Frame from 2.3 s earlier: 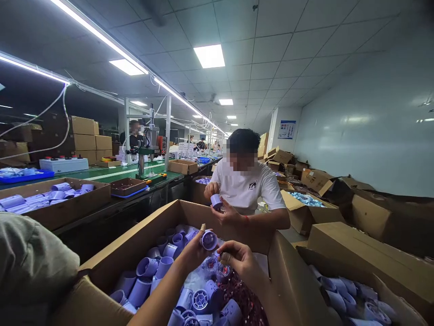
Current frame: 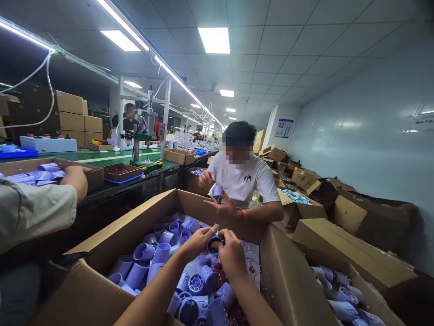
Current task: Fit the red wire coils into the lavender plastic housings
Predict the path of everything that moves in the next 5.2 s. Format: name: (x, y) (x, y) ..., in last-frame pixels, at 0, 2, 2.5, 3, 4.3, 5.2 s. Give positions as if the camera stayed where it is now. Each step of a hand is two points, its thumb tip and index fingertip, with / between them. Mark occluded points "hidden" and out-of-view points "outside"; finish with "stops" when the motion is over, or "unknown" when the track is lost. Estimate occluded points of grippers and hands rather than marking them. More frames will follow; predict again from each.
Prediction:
red wire coil: hidden hidden hidden (231, 231) (221, 238) (240, 232)
left hand: (219, 226)/(219, 238) (221, 201)/(222, 205) (204, 240)/(202, 237) (216, 233)/(215, 239) (219, 233)/(224, 240) (221, 238)/(220, 243)

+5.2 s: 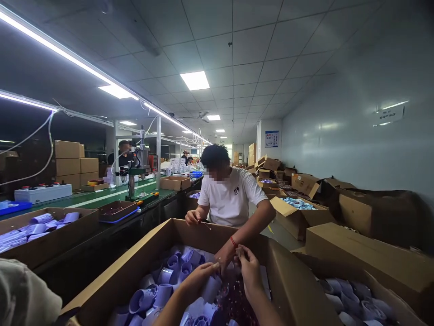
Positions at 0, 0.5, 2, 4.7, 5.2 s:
red wire coil: (239, 254) (239, 251) (238, 257) hidden (232, 264)
left hand: (220, 265)/(222, 271) (224, 274)/(222, 285) (216, 265)/(219, 270) unknown

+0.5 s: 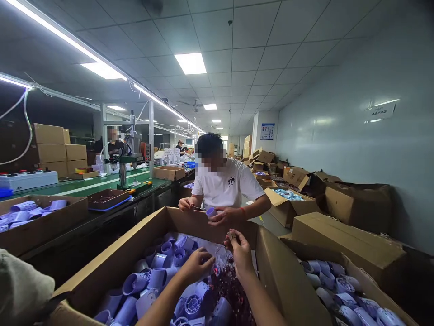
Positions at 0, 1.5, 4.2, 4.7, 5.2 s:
red wire coil: (231, 238) (230, 243) hidden (223, 250) (221, 251)
left hand: (216, 258)/(213, 269) (208, 250)/(211, 255) unknown

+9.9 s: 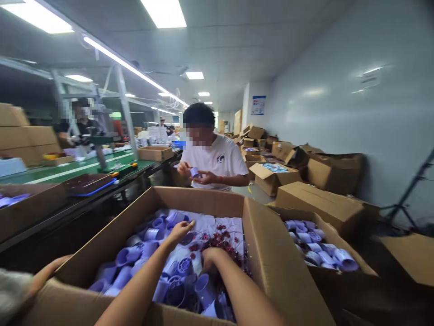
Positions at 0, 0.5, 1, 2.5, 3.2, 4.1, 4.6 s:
lavender plastic housing: hidden hidden hidden hidden (188, 231) (184, 213) (185, 217)
red wire coil: hidden hidden (205, 235) (204, 222) (210, 217) (207, 219) (204, 220)
left hand: (198, 221)/(191, 231) (195, 239)/(189, 240) (197, 248)/(191, 245) (202, 222)/(203, 223) (191, 215)/(193, 218) (181, 207)/(181, 208) (191, 221)/(184, 208)

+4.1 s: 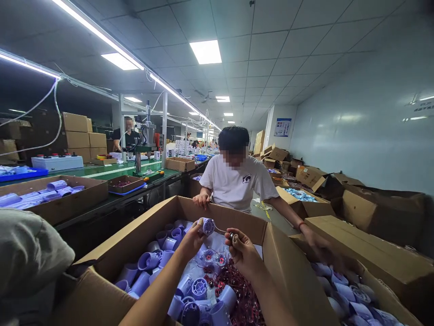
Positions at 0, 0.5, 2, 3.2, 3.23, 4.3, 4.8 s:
lavender plastic housing: (207, 226) (208, 231) (214, 238) (221, 250) (221, 250) (219, 239) hidden
red wire coil: (233, 238) (229, 238) (217, 237) (222, 250) (222, 251) (221, 242) hidden
left hand: (205, 220)/(204, 221) (213, 237)/(208, 222) (214, 241)/(217, 230) (227, 257)/(227, 245) (227, 257)/(227, 245) unknown
right hand: (233, 239)/(229, 231) (230, 238)/(227, 232) (218, 239)/(215, 234) (226, 250)/(223, 246) (226, 251)/(223, 247) (218, 239)/(225, 228) unknown

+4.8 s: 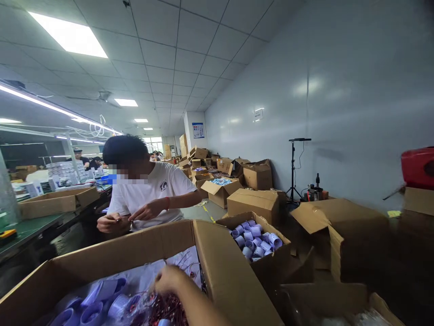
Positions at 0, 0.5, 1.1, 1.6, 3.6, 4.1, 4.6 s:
lavender plastic housing: hidden hidden hidden hidden (114, 297) (109, 290) (114, 287)
red wire coil: hidden hidden hidden (157, 274) (153, 260) (137, 279) (132, 292)

